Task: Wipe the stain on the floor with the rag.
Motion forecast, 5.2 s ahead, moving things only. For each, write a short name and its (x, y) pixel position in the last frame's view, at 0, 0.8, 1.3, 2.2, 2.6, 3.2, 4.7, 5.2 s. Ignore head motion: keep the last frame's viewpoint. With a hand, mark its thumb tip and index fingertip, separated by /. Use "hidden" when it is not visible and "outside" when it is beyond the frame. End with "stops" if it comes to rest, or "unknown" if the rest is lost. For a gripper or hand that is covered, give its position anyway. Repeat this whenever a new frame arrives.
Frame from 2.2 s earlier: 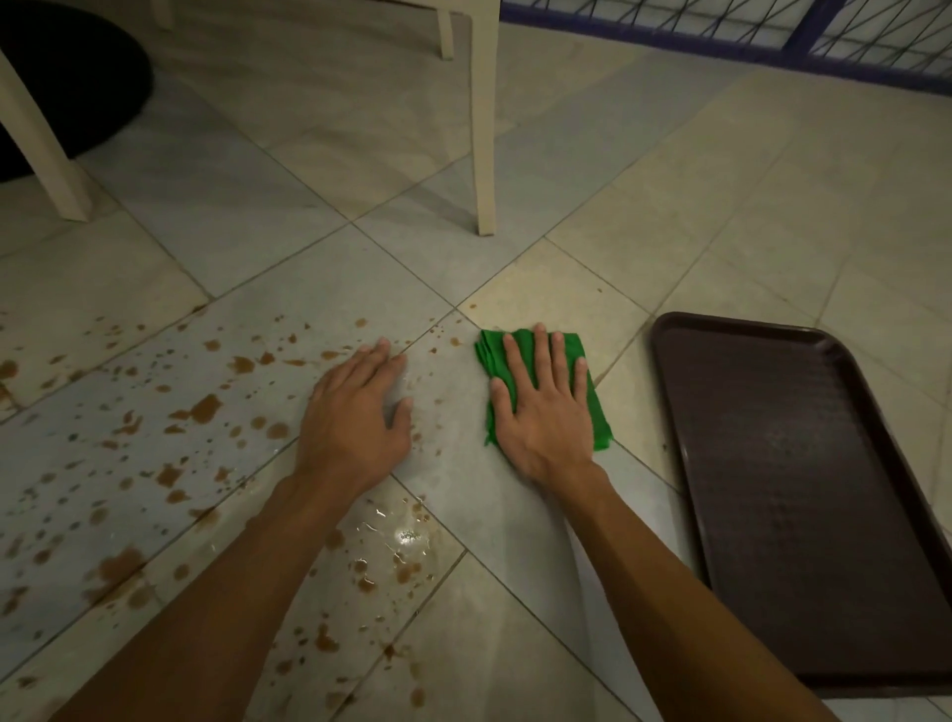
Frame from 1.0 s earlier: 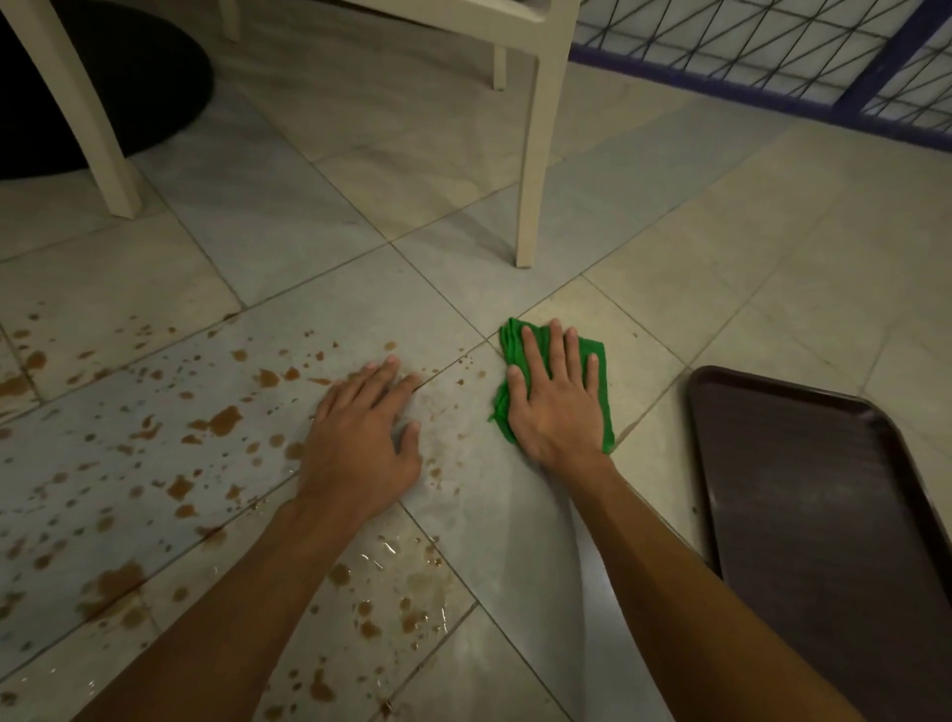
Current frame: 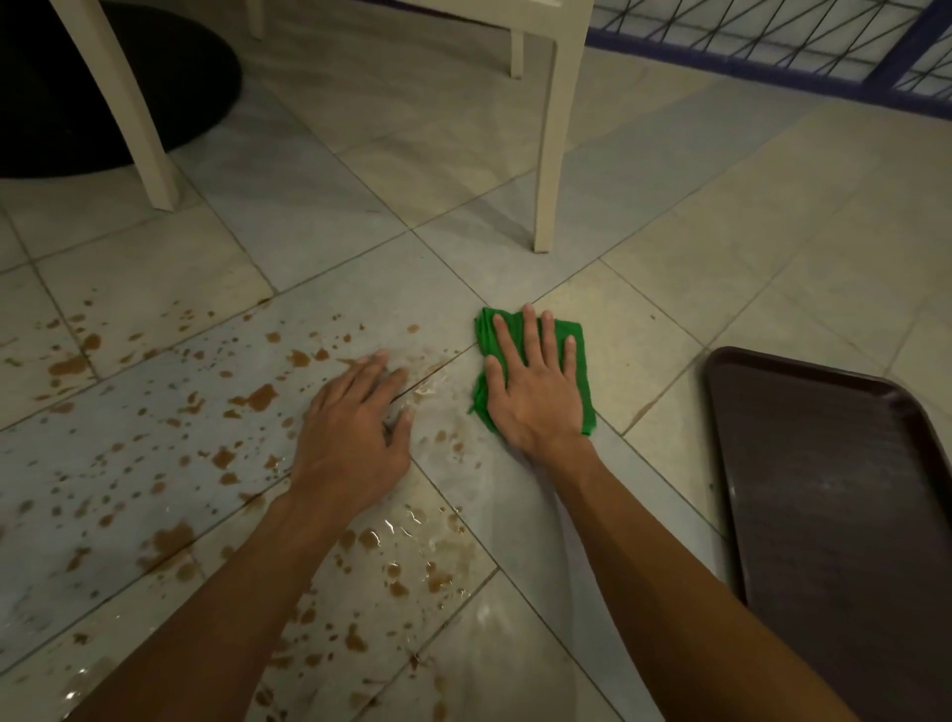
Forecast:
green rag: (533, 372) (503, 370) (499, 366) (470, 367) (467, 359) (459, 374) (537, 447) (523, 444)
left hand: (409, 412)/(399, 370) (392, 394)/(385, 347) (388, 391)/(381, 340) (373, 402)/(362, 349) (372, 401)/(361, 346) (370, 406)/(359, 351) (366, 441)/(353, 380) (364, 438)/(353, 377)
right hand: (493, 354)/(504, 311) (459, 354)/(470, 311) (457, 350)/(472, 307) (425, 350)/(441, 305) (423, 341)/(440, 298) (416, 361)/(423, 317) (495, 437)/(500, 383) (479, 431)/(488, 378)

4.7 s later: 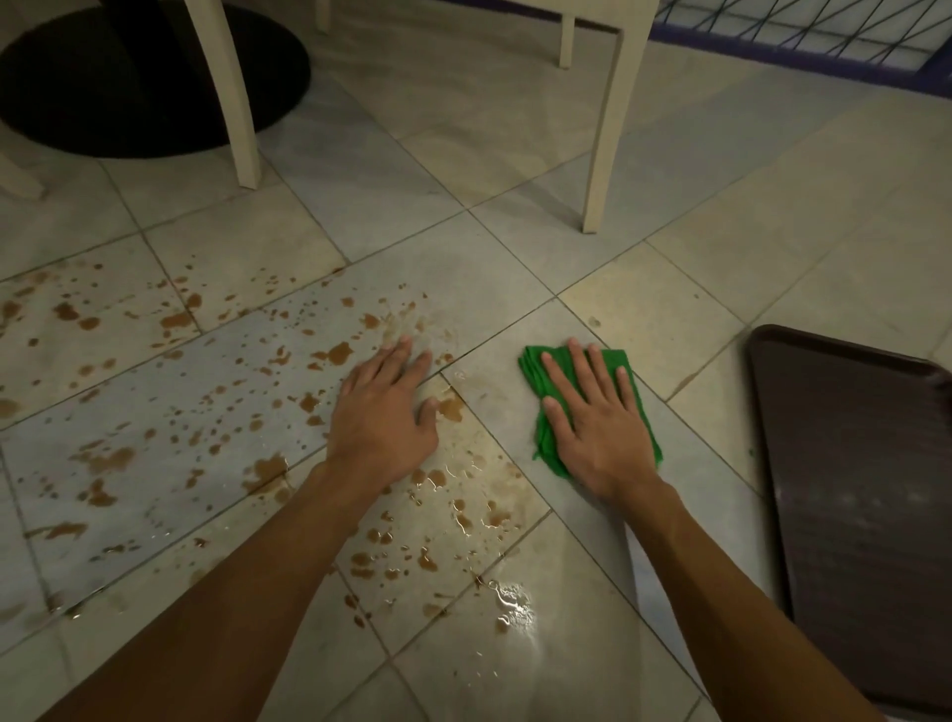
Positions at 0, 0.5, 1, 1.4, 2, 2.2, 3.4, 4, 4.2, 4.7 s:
green rag: (588, 408) (575, 405) (556, 400) (551, 408) (545, 406) (510, 439) (543, 434) (524, 456) (559, 455) (561, 453)
left hand: (435, 394)/(422, 341) (434, 391)/(423, 338) (425, 393)/(417, 346) (415, 394)/(412, 349) (413, 399)/(410, 355) (408, 407)/(406, 361) (411, 426)/(406, 367) stops
right hand: (550, 396)/(554, 350) (535, 390)/(542, 345) (517, 384)/(520, 339) (518, 400)/(510, 354) (504, 392)/(508, 346) (469, 436)/(461, 384) (490, 421)/(509, 368) (476, 451)/(481, 395) (513, 444)/(520, 390) (519, 438)/(527, 386)

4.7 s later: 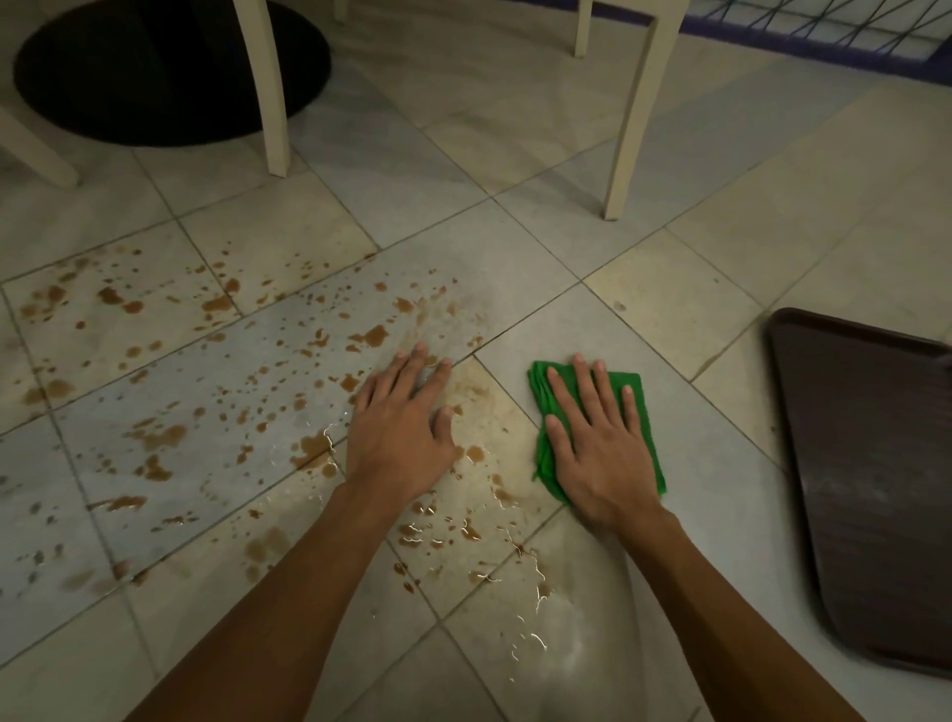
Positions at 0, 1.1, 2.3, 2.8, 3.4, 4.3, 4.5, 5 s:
green rag: (595, 429) (539, 407) (564, 434) (601, 449) (583, 451) (600, 462) (581, 462) (616, 474)
left hand: (447, 402)/(442, 348) (437, 406)/(437, 356) (433, 410)/(433, 361) (441, 416)/(433, 364) (444, 427)/(435, 375) (445, 432)/(436, 377) (446, 430)/(438, 377) (440, 435)/(431, 382)
right hand: (555, 414)/(561, 366) (494, 391)/(506, 343) (522, 427)/(524, 376) (562, 442)/(560, 390) (536, 441)/(539, 389) (554, 451)/(555, 397) (536, 458)/(533, 403) (573, 469)/(570, 412)

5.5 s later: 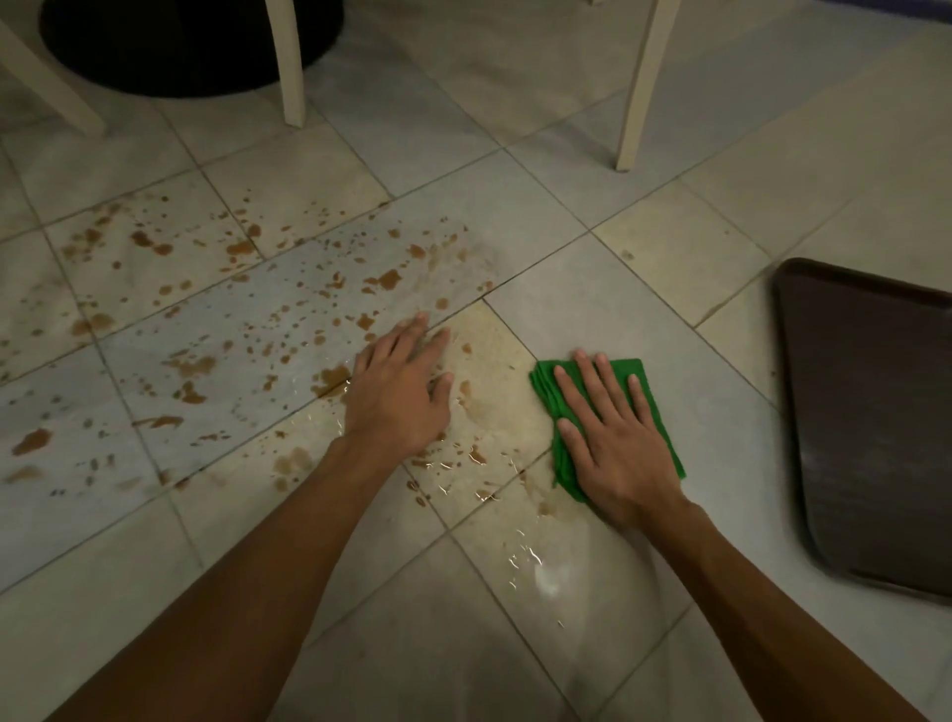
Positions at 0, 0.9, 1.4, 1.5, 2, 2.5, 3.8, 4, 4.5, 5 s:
green rag: (605, 424) (602, 444) (588, 449) (574, 449) (555, 478) (553, 467) (523, 435) (540, 398) (537, 388) (527, 409)
left hand: (447, 370)/(439, 323) (445, 373)/(437, 326) (443, 375)/(436, 326) (441, 371)/(436, 325) (423, 375)/(429, 333) (422, 376)/(428, 334) (405, 372)/(407, 331) (403, 367)/(404, 326) (401, 366)/(402, 324) (376, 371)/(370, 324)
right hand: (567, 418)/(566, 366) (560, 436)/(565, 383) (548, 441)/(551, 386) (528, 446)/(529, 392) (511, 473)/(512, 415) (509, 457)/(516, 401) (485, 444)/(478, 387) (500, 386)/(505, 335) (497, 374)/(503, 324) (489, 407)/(485, 355)

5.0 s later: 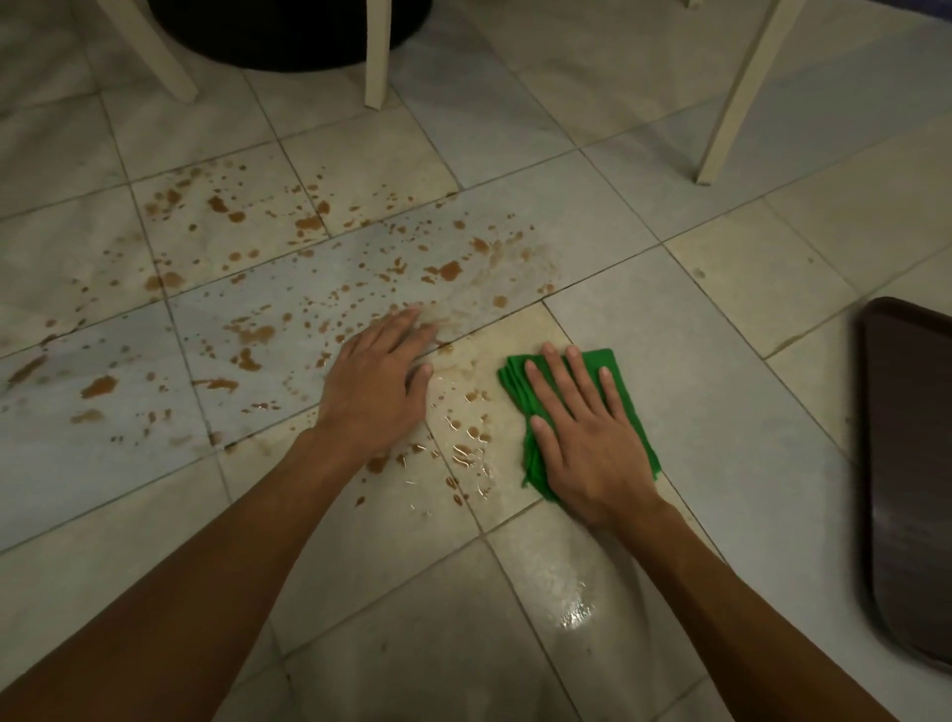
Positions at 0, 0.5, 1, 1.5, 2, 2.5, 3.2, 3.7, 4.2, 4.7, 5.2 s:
green rag: (577, 421) (559, 421) (555, 421) (543, 429) (532, 441) (503, 455) (524, 438) (510, 443) (529, 437) (530, 416) (513, 434)
left hand: (428, 361)/(427, 313) (422, 363)/(422, 315) (415, 364)/(415, 318) (415, 362)/(414, 318) (416, 364)/(416, 321) (399, 370)/(398, 322) (390, 371)/(387, 324) (387, 369)/(388, 327) (385, 363)/(385, 319) (405, 345)/(405, 298) (405, 345)/(405, 298)
right hand: (539, 414)/(540, 359) (520, 417)/(516, 363) (516, 411)/(516, 358) (507, 424)/(504, 369) (492, 438)/(493, 382) (448, 448)/(454, 388) (483, 422)/(496, 366) (465, 425)/(481, 370) (487, 419)/(503, 365) (488, 402)/(498, 350) (468, 428)/(471, 371)

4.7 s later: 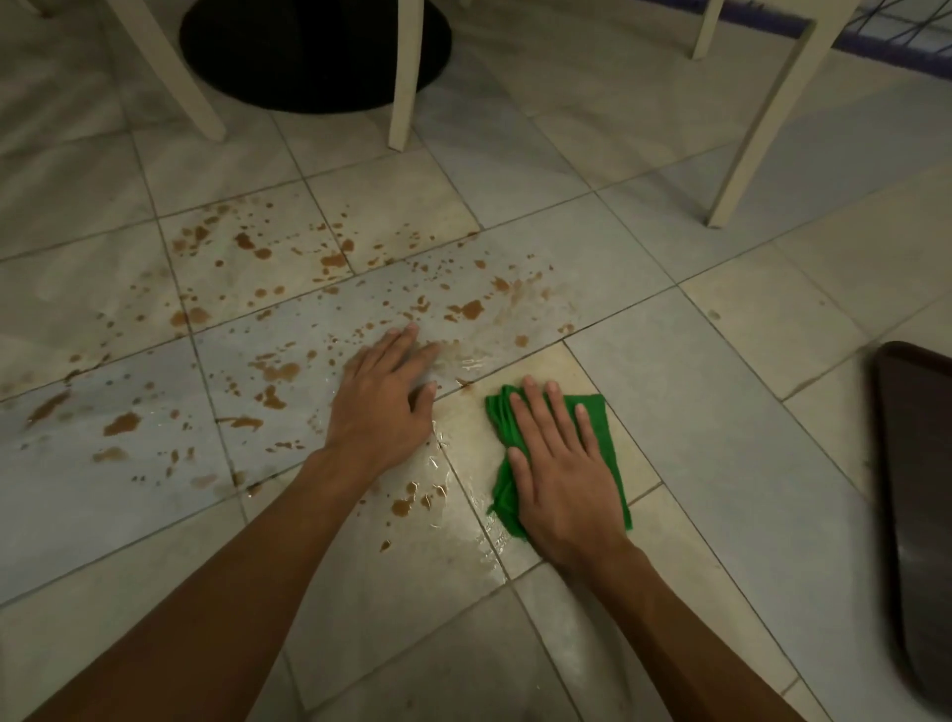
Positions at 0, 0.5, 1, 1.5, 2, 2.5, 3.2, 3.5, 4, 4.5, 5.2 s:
green rag: (556, 459) (540, 477) (532, 504) (521, 447) (536, 452) (526, 441) (535, 442) (509, 412) (509, 405) (524, 399) (577, 391)
left hand: (430, 384)/(431, 337) (430, 384)/(431, 337) (428, 385)/(428, 340) (428, 386)/(428, 340) (426, 385)/(425, 339) (430, 384)/(427, 339) (423, 382)/(424, 337) (419, 380)/(422, 338) (413, 378)/(420, 336) (413, 378)/(421, 335) (468, 346)/(463, 304)
right hand: (514, 444)/(523, 391) (495, 469)/(497, 412) (486, 491)/(499, 432) (464, 445)/(471, 383) (522, 445)/(535, 401) (478, 429)/(516, 375) (494, 436)/(510, 382) (466, 406)/(479, 357) (468, 397)/(483, 349) (481, 390)/(495, 343) (538, 389)/(544, 338)

